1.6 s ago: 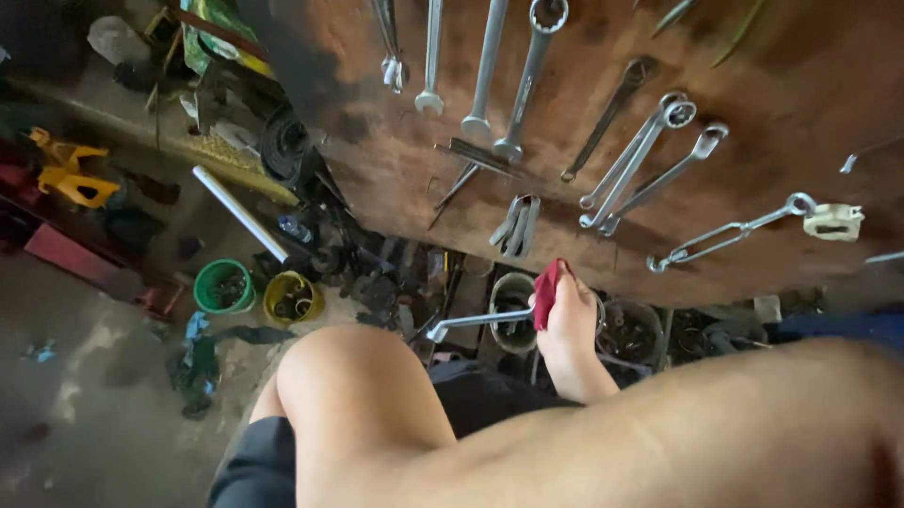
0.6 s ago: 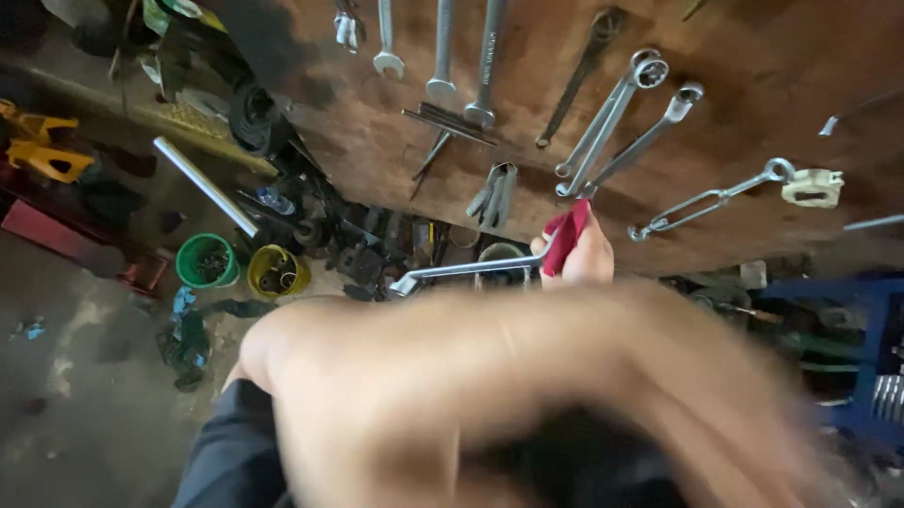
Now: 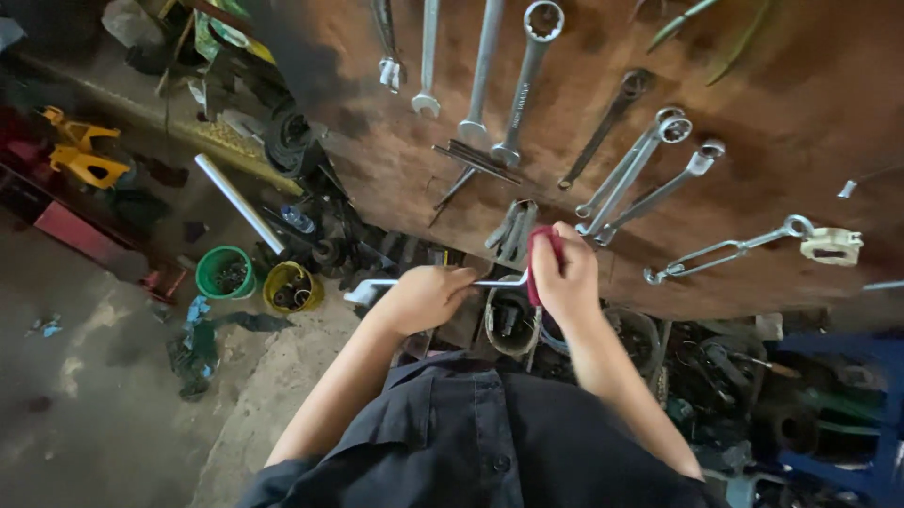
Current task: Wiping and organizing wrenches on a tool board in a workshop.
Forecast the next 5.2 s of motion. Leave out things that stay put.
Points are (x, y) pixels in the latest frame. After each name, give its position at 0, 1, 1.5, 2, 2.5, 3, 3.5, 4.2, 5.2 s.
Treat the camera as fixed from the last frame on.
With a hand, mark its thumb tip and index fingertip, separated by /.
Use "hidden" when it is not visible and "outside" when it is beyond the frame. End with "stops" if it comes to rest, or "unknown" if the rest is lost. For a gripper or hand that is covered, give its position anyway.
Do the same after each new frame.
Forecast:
shiny silver offset ring wrench: (445, 284) (334, 280) (364, 294) (371, 289) (441, 306) (444, 282) (489, 272) (415, 285) (353, 280)
red cleaning rag: (541, 261) (439, 278) (464, 282) (472, 300) (531, 284) (552, 278) (554, 256) (501, 267) (418, 260)
left hand: (474, 295)/(474, 284) (361, 295)/(369, 288) (385, 304)/(385, 295) (401, 310)/(397, 304) (466, 312)/(461, 309) (483, 298)/(475, 290) (492, 282)/(492, 296) (447, 287)/(434, 285) (378, 283)/(371, 279)
right hand: (539, 238)/(533, 252) (435, 259)/(452, 277) (485, 253)/(462, 252) (473, 277)/(481, 290) (549, 262)/(524, 266) (566, 253)/(549, 267) (575, 252)/(557, 237) (510, 247)/(496, 241) (443, 260)/(427, 238)

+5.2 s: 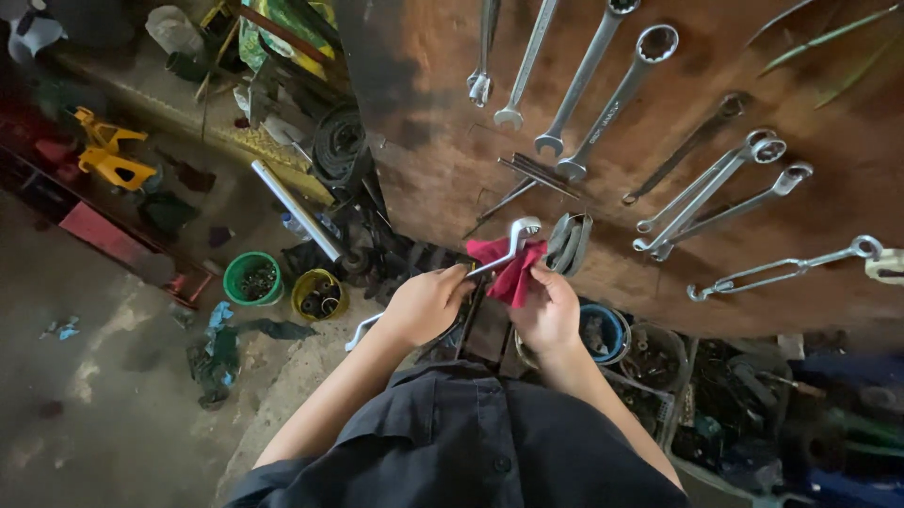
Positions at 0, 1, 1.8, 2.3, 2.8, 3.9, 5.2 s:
shiny silver offset ring wrench: (445, 285) (435, 295) (526, 262) (541, 233) (538, 261) (463, 218) (381, 236)
red cleaning rag: (510, 267) (506, 272) (584, 226) (491, 271) (579, 215) (479, 289) (461, 329)
left hand: (471, 288)/(461, 285) (461, 300)/(453, 295) (462, 302)/(472, 321) (472, 286)/(477, 303) (467, 304)/(467, 334) (449, 222)/(472, 223) (348, 190)/(367, 205)
right hand: (539, 267)/(517, 246) (530, 264)/(509, 255) (598, 222)/(585, 214) (495, 271)/(484, 271) (610, 214)/(584, 200) (482, 291)/(476, 284) (457, 336)/(461, 331)

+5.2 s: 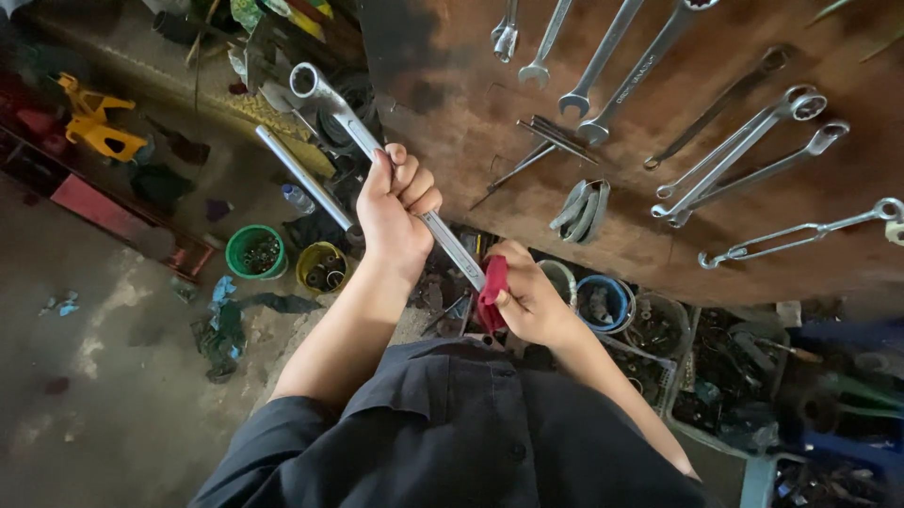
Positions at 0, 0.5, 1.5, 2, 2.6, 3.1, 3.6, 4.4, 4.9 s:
shiny silver offset ring wrench: (410, 195) (402, 197) (453, 214) (452, 268) (451, 305) (465, 317) (385, 226) (338, 182) (328, 167)
red cleaning rag: (492, 291) (490, 289) (523, 317) (590, 342) (577, 401) (513, 379) (495, 306) (448, 282) (435, 285)
left hand: (374, 146)/(396, 162) (369, 151)/(392, 167) (434, 195)/(458, 213) (417, 220)/(439, 238) (409, 272)/(435, 292) (449, 368)/(463, 384) (343, 166)/(356, 181) (265, 163)/(299, 202) (286, 118)/(299, 150)
right hand: (489, 297)/(490, 294) (480, 295)/(484, 299) (524, 307)/(523, 320) (616, 341)/(599, 323) (609, 399)/(571, 372) (517, 359)/(497, 356) (523, 306)/(493, 291) (457, 273)/(439, 272) (440, 278)/(421, 279)

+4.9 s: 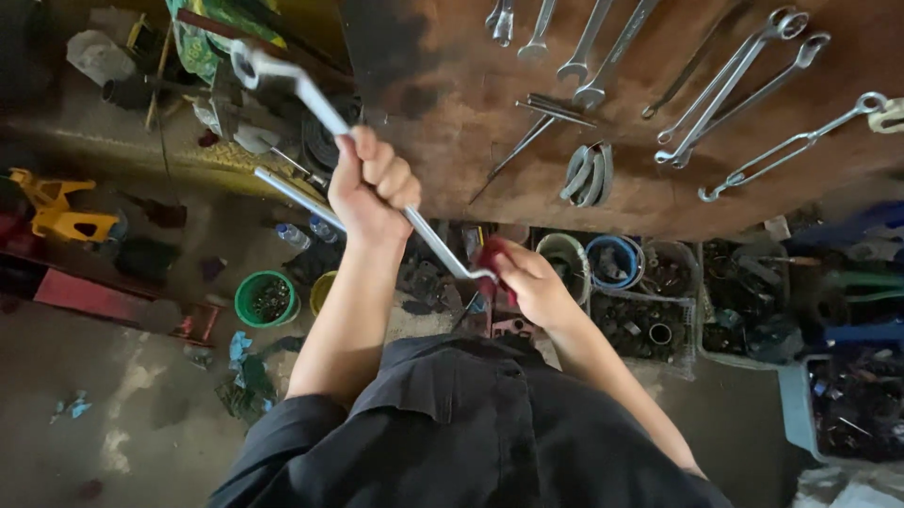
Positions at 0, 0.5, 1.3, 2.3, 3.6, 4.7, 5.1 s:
shiny silver offset ring wrench: (379, 176) (395, 183) (424, 205) (400, 192) (387, 198) (490, 211) (553, 205)
red cleaning rag: (493, 265) (492, 272) (465, 280) (485, 287) (527, 251) (508, 238) (557, 224)
left hand: (339, 136)/(361, 162) (358, 168)/(390, 198) (395, 191)/(417, 222) (367, 160)/(393, 197) (340, 160)/(362, 170) (496, 188)/(521, 177) (562, 182)/(579, 171)
right hand: (497, 257)/(478, 264) (497, 258)/(479, 271) (472, 278)/(474, 295) (488, 274)/(475, 288) (541, 244)/(520, 250) (535, 235)/(501, 230) (542, 231)/(544, 221)

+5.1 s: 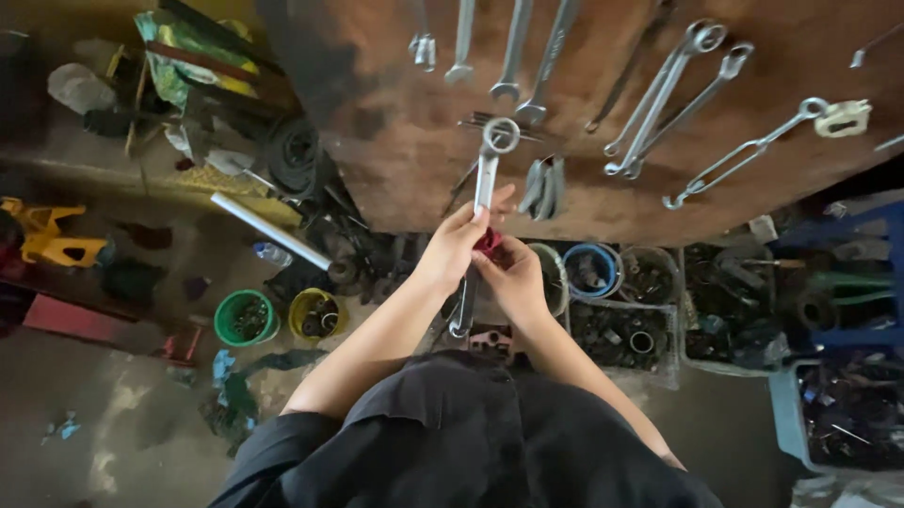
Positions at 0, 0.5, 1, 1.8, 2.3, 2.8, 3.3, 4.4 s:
shiny silver offset ring wrench: (479, 230) (598, 167) (634, 175) (634, 174) (630, 122) (630, 121) (661, 137) (639, 115)
red cleaning rag: (490, 247) (587, 192) (660, 155) (665, 137) (655, 93) (641, 106) (656, 132) (636, 110)
dark tarnished ring wrench: (631, 63) (631, 63) (631, 63) (631, 63) (631, 63) (631, 63) (613, 53) (581, 161)
left hand: (483, 207)/(505, 194) (559, 246)/(565, 263) (581, 245)/(580, 267) (608, 233)/(611, 259) (607, 182)/(616, 206) (611, 178)/(618, 201) (613, 66)/(593, 52) (590, 160)/(571, 140)
right hand: (475, 255)/(478, 244) (591, 183)/(595, 173) (658, 151)/(660, 140) (662, 136)/(658, 123) (654, 86)/(649, 79) (644, 102)/(632, 99) (659, 128)/(649, 121) (636, 108)/(627, 105)

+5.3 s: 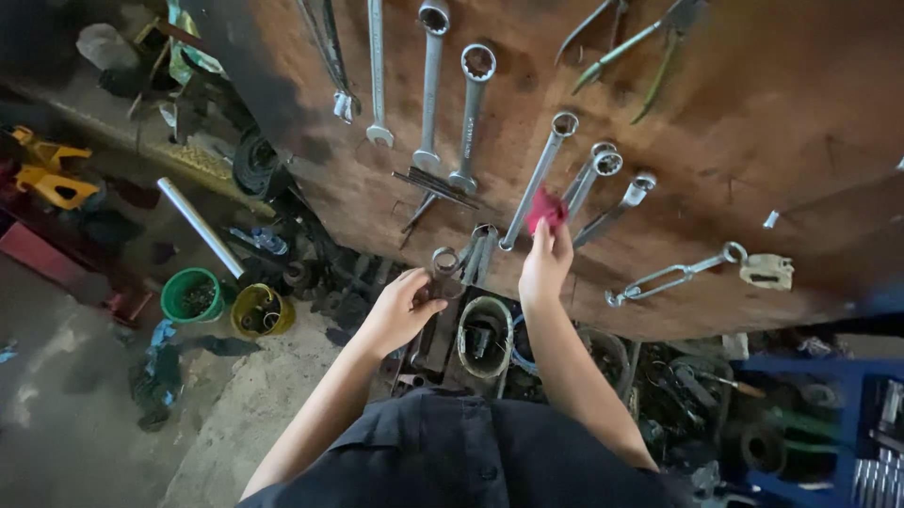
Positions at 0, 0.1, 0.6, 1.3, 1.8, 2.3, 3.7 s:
red cleaning rag: (545, 212) (539, 235) (512, 318) (436, 329) (346, 359) (300, 352) (266, 340)
dark tarnished ring wrench: (435, 299) (443, 298) (451, 325) (362, 333) (257, 313) (222, 317) (162, 284)
left hand: (444, 305)/(433, 287) (452, 304)/(440, 287) (476, 330)/(487, 305) (393, 342)/(411, 314) (293, 324)/(317, 321) (250, 331)/(280, 315) (200, 303)/(222, 300)
right hand: (544, 223)/(542, 213) (546, 250)/(542, 232) (529, 315)/(526, 299) (468, 326)/(450, 304) (349, 345)/(362, 348) (322, 347)/(316, 335) (277, 332)/(278, 330)

